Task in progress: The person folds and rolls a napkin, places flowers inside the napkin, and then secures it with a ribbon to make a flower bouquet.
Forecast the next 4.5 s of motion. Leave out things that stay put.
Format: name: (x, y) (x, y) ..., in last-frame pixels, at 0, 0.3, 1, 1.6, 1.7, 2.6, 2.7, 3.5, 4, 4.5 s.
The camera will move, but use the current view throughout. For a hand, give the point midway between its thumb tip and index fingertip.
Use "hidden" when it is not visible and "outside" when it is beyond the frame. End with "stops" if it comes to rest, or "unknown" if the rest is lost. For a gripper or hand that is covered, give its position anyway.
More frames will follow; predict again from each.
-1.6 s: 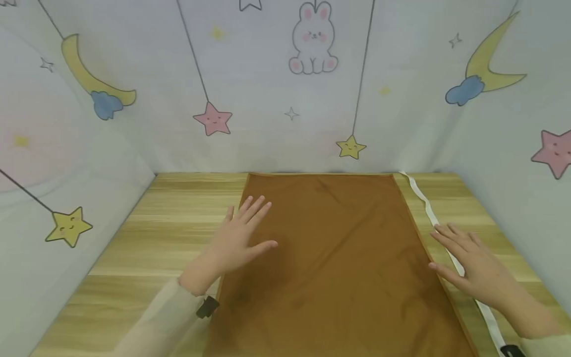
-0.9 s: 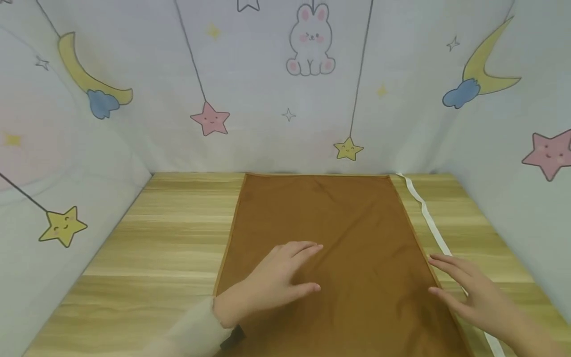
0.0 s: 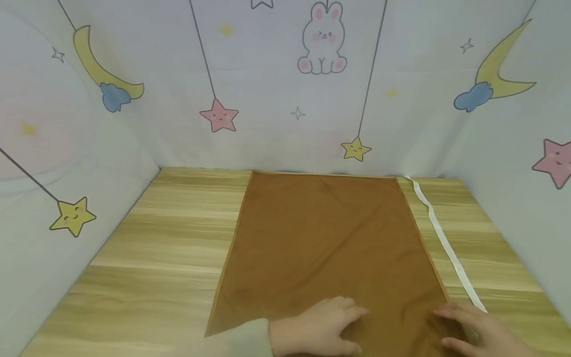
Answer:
brown cloth napkin: (330, 256) (330, 256) (330, 257) (329, 257) (329, 257) (327, 255) (327, 255) (326, 250) (323, 249) (323, 247)
left hand: (358, 327) (354, 334) (341, 347) (341, 345) (341, 346) (337, 340) (336, 338) (327, 309) (317, 295) (309, 284)
right hand: (428, 325) (432, 342) (434, 348) (433, 339) (433, 335) (431, 308) (430, 303) (412, 266) (401, 253) (405, 244)

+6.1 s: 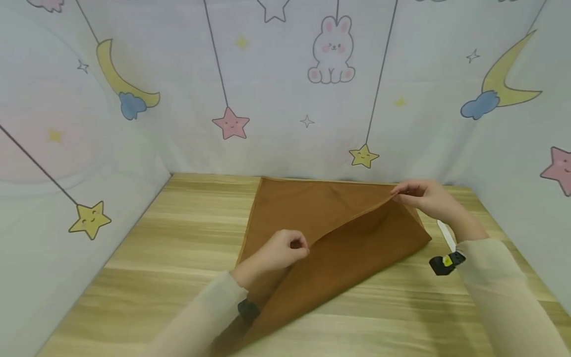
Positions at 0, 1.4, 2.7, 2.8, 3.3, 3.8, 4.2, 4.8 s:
brown cloth napkin: (325, 247) (311, 239) (296, 229) (295, 229) (293, 228) stops
left hand: (302, 251) (279, 230) (258, 225) (257, 226) (252, 227) (248, 229) (244, 230) (244, 231)
right hand: (387, 197) (344, 160) (301, 159) (300, 160) (292, 167) (287, 171) (282, 170) (275, 176)

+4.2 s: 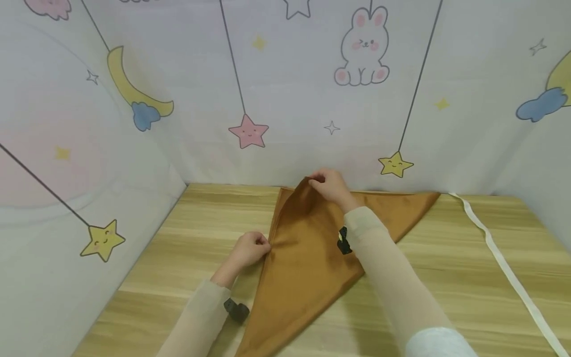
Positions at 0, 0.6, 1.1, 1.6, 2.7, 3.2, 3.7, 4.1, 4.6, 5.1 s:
left hand: (264, 247) (264, 249) (263, 249) (263, 251) (262, 251) (262, 250) (260, 251) (255, 258) (270, 322) outside
right hand: (304, 180) (296, 187) (294, 188) (291, 190) (289, 193) (294, 208) (298, 261) (300, 297) (300, 321) (291, 344)

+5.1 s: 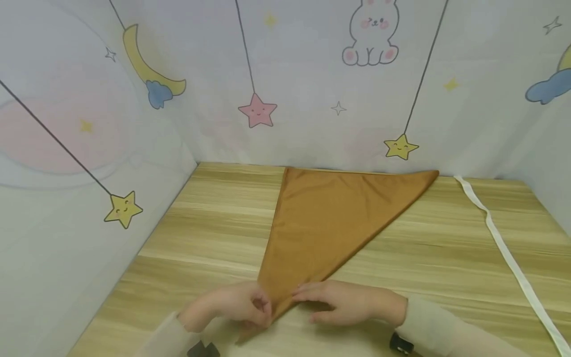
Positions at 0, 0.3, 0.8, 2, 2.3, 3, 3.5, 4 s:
left hand: (261, 322) (254, 326) (243, 329) stops
right hand: (294, 305) (293, 310) (292, 313) (329, 281) (340, 270) (358, 249) (369, 243) (377, 233)

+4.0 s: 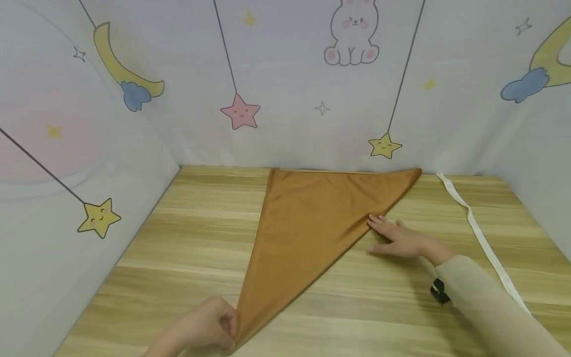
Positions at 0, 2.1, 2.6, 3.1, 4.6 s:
right hand: (363, 233) (396, 185) (399, 180) (396, 177) (249, 316)

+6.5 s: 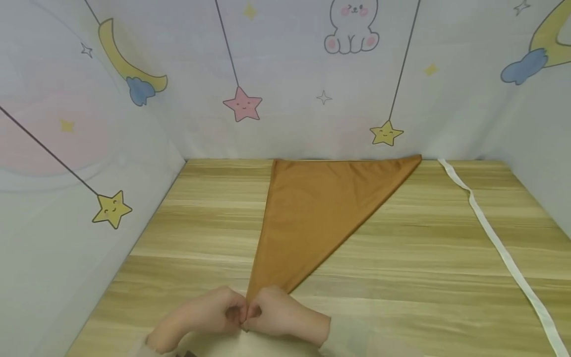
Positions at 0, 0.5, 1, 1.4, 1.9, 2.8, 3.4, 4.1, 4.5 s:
left hand: (234, 322) (239, 322) (240, 319) (242, 317) (250, 313) (253, 312) (253, 309) (259, 305) (260, 303)
right hand: (242, 325) (246, 322) (247, 323) (250, 322) (255, 320) (259, 317) (262, 315) (266, 309) (266, 309)

